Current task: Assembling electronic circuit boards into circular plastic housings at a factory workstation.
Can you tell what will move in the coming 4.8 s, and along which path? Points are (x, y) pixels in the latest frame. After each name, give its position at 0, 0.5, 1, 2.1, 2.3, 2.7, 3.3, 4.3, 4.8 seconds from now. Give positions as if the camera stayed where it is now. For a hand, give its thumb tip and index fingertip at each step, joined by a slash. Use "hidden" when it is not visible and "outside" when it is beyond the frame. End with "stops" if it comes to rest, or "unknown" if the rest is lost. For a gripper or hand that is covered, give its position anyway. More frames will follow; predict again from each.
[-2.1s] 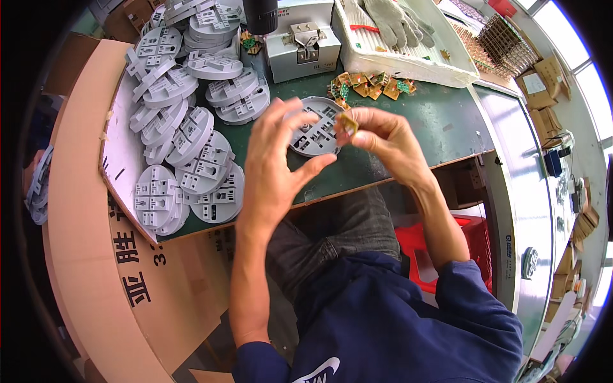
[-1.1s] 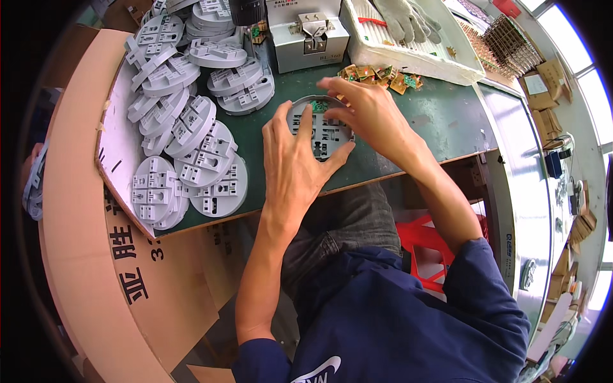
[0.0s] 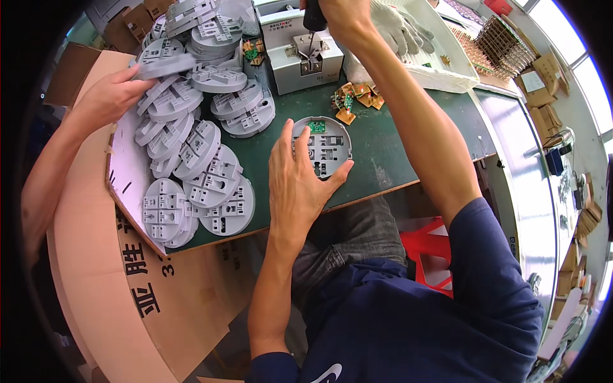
round grey plastic housing: (321, 147) (321, 147) (321, 146) (318, 146) (318, 146) (311, 146) (515, 134) (538, 186) (538, 186)
round grey plastic housing: (218, 79) (218, 79) (218, 79) (218, 79) (218, 79) (223, 81) (230, 98) (229, 113) (307, 148)
black electric screwdriver: (315, 14) (333, 56) (327, 61) (289, 35) (279, 32) (248, 6) stops
small circuit board: hidden hidden hidden hidden hidden (407, 95) (407, 95) (414, 92) (386, 112)
left hand: (347, 163)/(302, 130) (348, 162)/(301, 128) (349, 162)/(302, 129) (261, 173)/(240, 159) (225, 164)/(203, 150) (216, 90)/(219, 77) (210, 112)/(214, 95) (194, 125)/(206, 116) (285, 152)/(271, 148)
right hand: outside (295, 10)/outside (290, 38)/(295, 25) outside outside (321, 176)/(308, 143) (533, 139)/(527, 133) (407, 100)/(410, 83) (377, 127)/(376, 105)

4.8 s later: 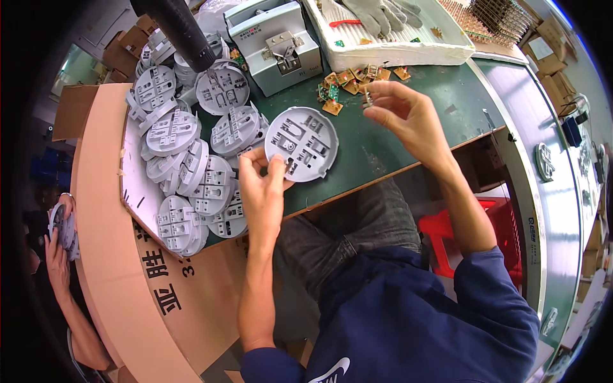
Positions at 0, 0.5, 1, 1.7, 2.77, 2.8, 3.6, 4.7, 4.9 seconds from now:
round grey plastic housing: (301, 144) (303, 151) (303, 151) (303, 151) (317, 152) (317, 152) stops
black electric screwdriver: (182, 32) (182, 32) (182, 32) (182, 32) (182, 32) (182, 32) (266, 27) (305, 56) (301, 59)
small circuit board: (368, 98) (338, 126) (331, 151) (329, 142) (303, 130) stops
left hand: (277, 151)/(267, 147) (308, 160)/(299, 139) (322, 157)/(318, 144) (327, 169)/(310, 146) (346, 166)/(299, 134) stops
right hand: (366, 114)/(365, 91) (341, 142)/(331, 115) (338, 163)/(324, 139) (337, 157)/(324, 125) (329, 136)/(313, 123) (331, 137)/(314, 125) outside (249, 42)/(252, 16) (244, 51)/(256, 40)

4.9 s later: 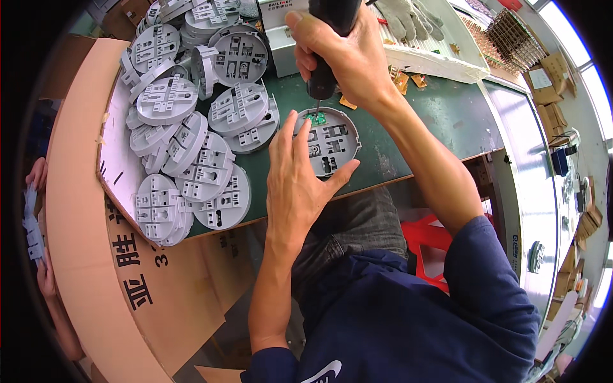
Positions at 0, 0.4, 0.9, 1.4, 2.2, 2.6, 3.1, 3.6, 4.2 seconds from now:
round grey plastic housing: (327, 142) (328, 142) (320, 140) (320, 140) (530, 151) (541, 236) stops
round grey plastic housing: (239, 108) (239, 108) (239, 108) (234, 97) (344, 116) (334, 125) (330, 126) (336, 120) (336, 120)
black electric screwdriver: (329, 43) (315, 44) (303, 30) outside stops
small circuit board: hidden hidden hidden hidden (426, 82) (426, 82) (406, 80) (409, 85) (421, 76)
left hand: (353, 163)/(304, 122) (353, 162)/(305, 121) (293, 130)/(261, 99) (250, 110)/(235, 91) (298, 115)/(292, 93) (314, 143)/(294, 136) (325, 161)/(315, 133) (374, 170)/(388, 136) (368, 129)/(358, 104)
right hand: (285, 15)/(296, 9) (269, 37)/(293, 47) outside (270, 11)/outside (538, 147)/(542, 145) (501, 120)/(499, 107) (387, 89)/(400, 79) (399, 90)/(405, 84) (410, 85)/(410, 78)

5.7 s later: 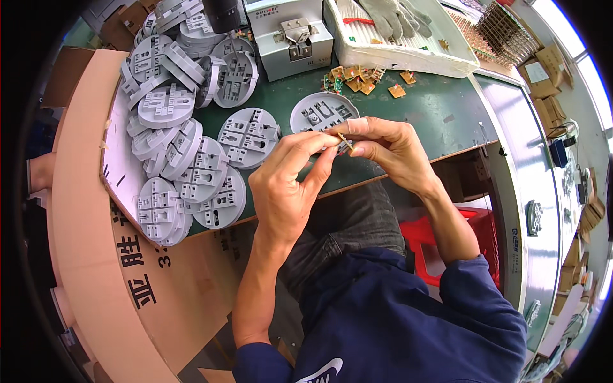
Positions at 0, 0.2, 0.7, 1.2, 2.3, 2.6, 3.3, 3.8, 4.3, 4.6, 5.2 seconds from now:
round grey plastic housing: (324, 119) (324, 119) (324, 119) (329, 122) (331, 126) stops
black electric screwdriver: (222, 14) (222, 14) (222, 14) (222, 14) (222, 14) (222, 14) (222, 14) outside (300, 6) (296, 0) (338, 30)
small circuit board: (345, 143) (352, 136) (351, 133) (367, 94) (325, 104) stops
left hand: (332, 151)/(331, 136) (331, 152)/(330, 137) (336, 158)/(326, 132) (356, 159)/(309, 106) (355, 152)/(311, 109) (353, 152)/(311, 109) (350, 150)/(311, 107) (351, 153)/(311, 109) stops
right hand: (348, 153)/(333, 130) (354, 151)/(335, 126) (355, 142)/(340, 122) (371, 102)/(365, 94) (337, 111)/(329, 93) (350, 116)/(331, 103) (274, 3)/outside outside outside outside outside

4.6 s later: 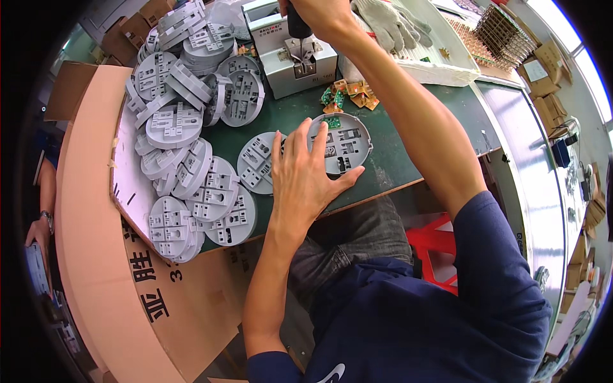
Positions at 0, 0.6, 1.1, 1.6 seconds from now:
black electric screwdriver: (299, 19) (342, 51) (332, 55) (322, 56)
right hand: outside (306, 19)/(308, 11) (297, 37)/(303, 38) (281, 38)/(298, 48)

